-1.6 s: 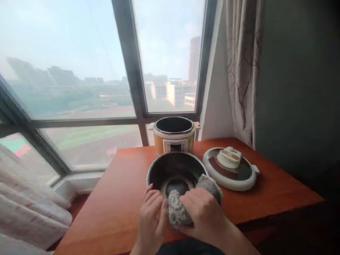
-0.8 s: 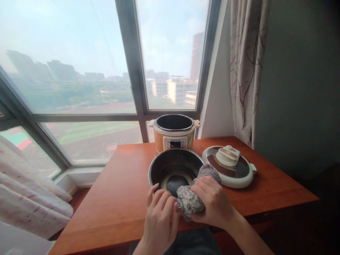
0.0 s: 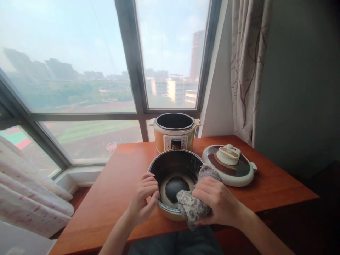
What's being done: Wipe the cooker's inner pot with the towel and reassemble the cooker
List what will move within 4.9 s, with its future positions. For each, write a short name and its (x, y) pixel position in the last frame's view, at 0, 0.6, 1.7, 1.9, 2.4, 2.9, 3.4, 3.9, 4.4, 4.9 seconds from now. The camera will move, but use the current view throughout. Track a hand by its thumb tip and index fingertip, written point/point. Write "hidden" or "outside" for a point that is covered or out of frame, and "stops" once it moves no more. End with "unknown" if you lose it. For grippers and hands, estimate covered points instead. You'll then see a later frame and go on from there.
dark metal inner pot: (176, 183) (176, 178) (176, 173) (176, 174) (179, 176) (178, 179) (176, 179) (178, 179) (174, 182) (174, 181)
gray patterned towel: (197, 198) (194, 193) (199, 181) (199, 182) (194, 192) (198, 193) (196, 193) (192, 196) (195, 195) (192, 197)
left hand: (157, 190)/(156, 205) (175, 199)/(176, 210) (168, 185)/(166, 197) (164, 185)/(163, 196) (172, 192)/(172, 203) (159, 182)/(154, 196) (160, 190)/(164, 197) (168, 196)/(168, 208) (153, 185)/(149, 199) (171, 209)/(176, 214)
right hand: (193, 224)/(194, 200) (189, 210)/(189, 198) (199, 199)/(197, 179) (198, 200)/(196, 182) (182, 207)/(185, 197) (197, 217)/(194, 193) (194, 210)/(191, 193) (184, 212)/(184, 203) (196, 216)/(193, 196) (187, 215)/(186, 203)

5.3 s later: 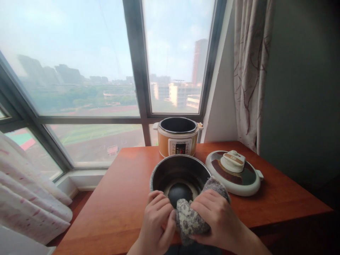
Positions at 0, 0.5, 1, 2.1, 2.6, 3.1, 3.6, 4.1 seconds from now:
gray patterned towel: (198, 210) (202, 207) (199, 212) (200, 208) (193, 215) (196, 216) (202, 193) (202, 201)
left hand: (172, 210)/(171, 225) (158, 197)/(152, 210) (173, 221)/(179, 227) (163, 201)/(166, 209) (165, 202)/(163, 217) (159, 195)/(152, 211) (158, 194)/(149, 208) (156, 194)/(153, 207)
right hand: (188, 235)/(192, 215) (203, 237)/(201, 207) (185, 232)/(191, 217) (192, 229)/(196, 206) (178, 227)/(183, 210) (197, 246)/(196, 213) (206, 189)/(201, 186) (206, 209)/(201, 206)

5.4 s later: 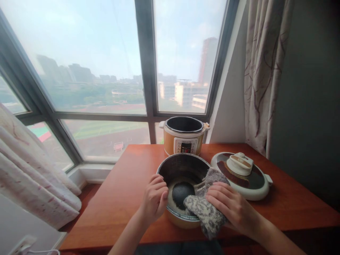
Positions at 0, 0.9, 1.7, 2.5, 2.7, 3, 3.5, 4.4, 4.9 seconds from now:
gray patterned towel: (208, 203) (200, 211) (197, 209) (203, 206) (207, 189) (206, 181) (201, 181) (182, 175) (188, 175)
left hand: (167, 191)/(163, 203) (165, 188)/(161, 203) (165, 187)/(165, 201) (165, 198)/(163, 206) (171, 212)/(164, 207) (173, 210)/(165, 206) (176, 215)/(179, 178) (189, 154)/(187, 148) (183, 169)/(184, 153)
right hand: (215, 213)/(206, 199) (201, 230)/(194, 208) (185, 223)/(187, 216) (207, 225)/(197, 207) (218, 202)/(211, 188) (215, 185)/(209, 174) (202, 184)/(202, 179) (194, 162)/(193, 149) (192, 156)/(187, 157)

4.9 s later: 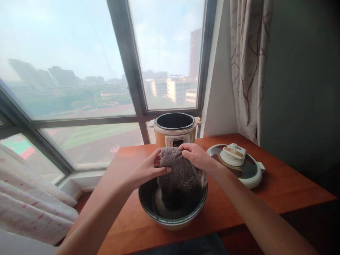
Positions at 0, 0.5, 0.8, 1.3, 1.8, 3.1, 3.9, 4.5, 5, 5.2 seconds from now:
gray patterned towel: (179, 176) (178, 180) (172, 182) (189, 188) hidden (191, 188) (190, 190) (189, 191) (193, 197) (191, 194)
left hand: (173, 171)/(174, 153) (177, 177)/(182, 162) (174, 170)/(176, 164) (204, 197)/(206, 183) unknown
right hand: (182, 154)/(177, 157) (185, 150)/(180, 151) (198, 156)/(196, 152) (201, 168)/(197, 163) (202, 168)/(199, 162) (203, 166)/(201, 162) (202, 167)/(201, 164) (203, 167)/(200, 164) (201, 165)/(200, 163) (198, 159)/(196, 156)

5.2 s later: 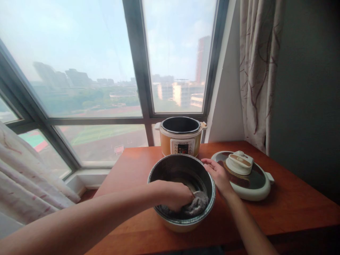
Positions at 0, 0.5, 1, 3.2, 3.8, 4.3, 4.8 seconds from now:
dark metal inner pot: (181, 193) (181, 193) (183, 189) (183, 185) (182, 186) (191, 192) (188, 193)
gray patterned towel: (195, 200) (193, 193) (203, 190) (192, 195) (194, 186) (197, 209) (197, 199)
right hand: (204, 164)/(201, 161) (211, 186)/(211, 176) (212, 174)/(209, 167) (211, 168)/(209, 166) (209, 181)/(209, 171) (213, 166)/(210, 161) (210, 165)/(207, 163)

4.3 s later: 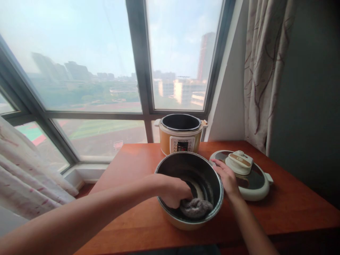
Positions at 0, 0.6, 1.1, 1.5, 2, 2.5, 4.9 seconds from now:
gray patterned towel: (194, 208) (195, 198) (206, 186) (201, 195) (194, 206) (191, 189) (191, 207)
left hand: (176, 203)/(180, 210) (203, 197)/(204, 193) (201, 201)/(205, 196) unknown
right hand: (212, 165)/(209, 160) (209, 163)/(206, 161) (210, 163)/(207, 162) (208, 163)/(206, 161) (221, 190)/(221, 178) (211, 194)/(214, 180) (206, 160)/(204, 158)

